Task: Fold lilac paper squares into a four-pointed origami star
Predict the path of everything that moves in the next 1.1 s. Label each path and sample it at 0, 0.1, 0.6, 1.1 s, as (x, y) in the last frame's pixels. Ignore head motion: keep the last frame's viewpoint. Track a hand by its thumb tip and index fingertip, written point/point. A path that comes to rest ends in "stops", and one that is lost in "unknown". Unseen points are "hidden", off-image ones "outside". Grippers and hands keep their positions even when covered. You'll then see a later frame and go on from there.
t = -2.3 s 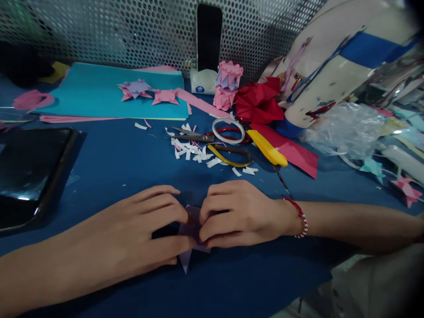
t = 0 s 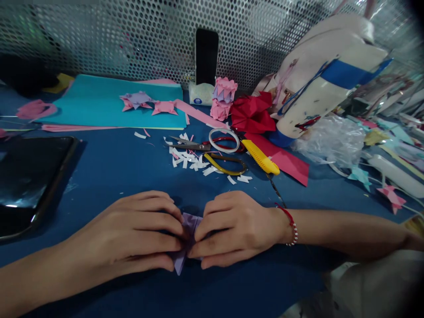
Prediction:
left hand: (177, 262)/(180, 255) (177, 262)/(180, 254) (183, 259)/(176, 251) (183, 252)/(185, 247)
right hand: (188, 264)/(189, 254) (188, 268)/(189, 254) (190, 277)/(188, 255) (190, 269)/(194, 250)

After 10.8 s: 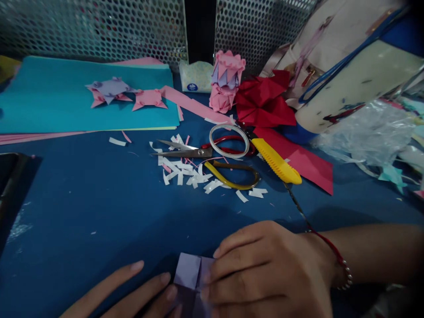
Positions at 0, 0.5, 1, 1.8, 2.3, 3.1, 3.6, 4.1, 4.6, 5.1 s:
folded lilac origami paper: (195, 284) (195, 286) (197, 281) (200, 284) (200, 284) (199, 285) (199, 277) (200, 269) (203, 271) (198, 283)
right hand: outside outside/(213, 317) (195, 292)/(186, 253) (177, 258)/(193, 251) (177, 253)/(189, 245) (171, 260)/(188, 238) (174, 248)/(183, 233) (178, 234)/(194, 239) (186, 232)/(190, 250) (174, 259)/(198, 243)

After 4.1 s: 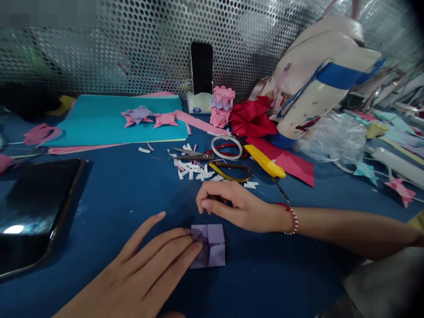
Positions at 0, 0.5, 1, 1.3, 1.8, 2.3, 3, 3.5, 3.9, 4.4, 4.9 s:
folded lilac origami paper: (208, 246) (210, 251) (208, 246) (205, 246) (204, 249) (206, 247) (207, 249) (202, 247) (201, 248) (213, 260) (205, 258)
left hand: (194, 309)/(202, 251) (183, 296)/(202, 255) outside/(206, 249) (200, 307)/(211, 252) (189, 305)/(196, 260) (187, 294)/(198, 255) (160, 272)/(208, 258) (184, 226)/(189, 227) (185, 231)/(186, 238) (205, 228)/(202, 235) unknown
right hand: (193, 205)/(203, 214) (198, 207)/(201, 220) (190, 226)/(206, 217) (192, 246)/(210, 229) (196, 245)/(211, 233) (199, 232)/(210, 233) (191, 241)/(205, 231) (186, 251)/(206, 230) (186, 247)/(204, 231) (208, 243)/(210, 233) (203, 231)/(204, 233)

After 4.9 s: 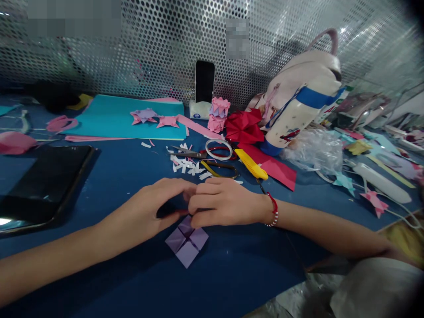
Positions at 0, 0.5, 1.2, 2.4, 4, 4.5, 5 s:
folded lilac origami paper: (187, 241) (189, 247) (190, 250) (191, 248) (189, 241) (186, 241) (184, 245)
right hand: (188, 217)/(189, 221) (183, 229)/(189, 227) (176, 234)/(188, 230) (178, 210)/(193, 215) (188, 242)/(201, 240) (185, 219)/(187, 224) (192, 251)/(199, 243)

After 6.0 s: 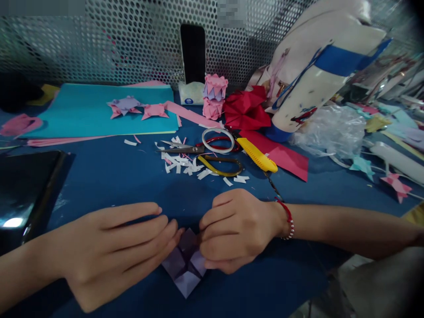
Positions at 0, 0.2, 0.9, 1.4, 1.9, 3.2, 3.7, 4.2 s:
left hand: (139, 245)/(169, 249) (153, 239)/(175, 247) (187, 225)/(180, 242) (179, 229)/(182, 240) (181, 222)/(181, 238) unknown
right hand: (189, 267)/(204, 251) (190, 269)/(202, 253) (184, 288)/(188, 258) (184, 290)/(194, 256) (182, 291)/(196, 256) (184, 289)/(199, 258) (182, 268)/(202, 247) (182, 268)/(200, 248)

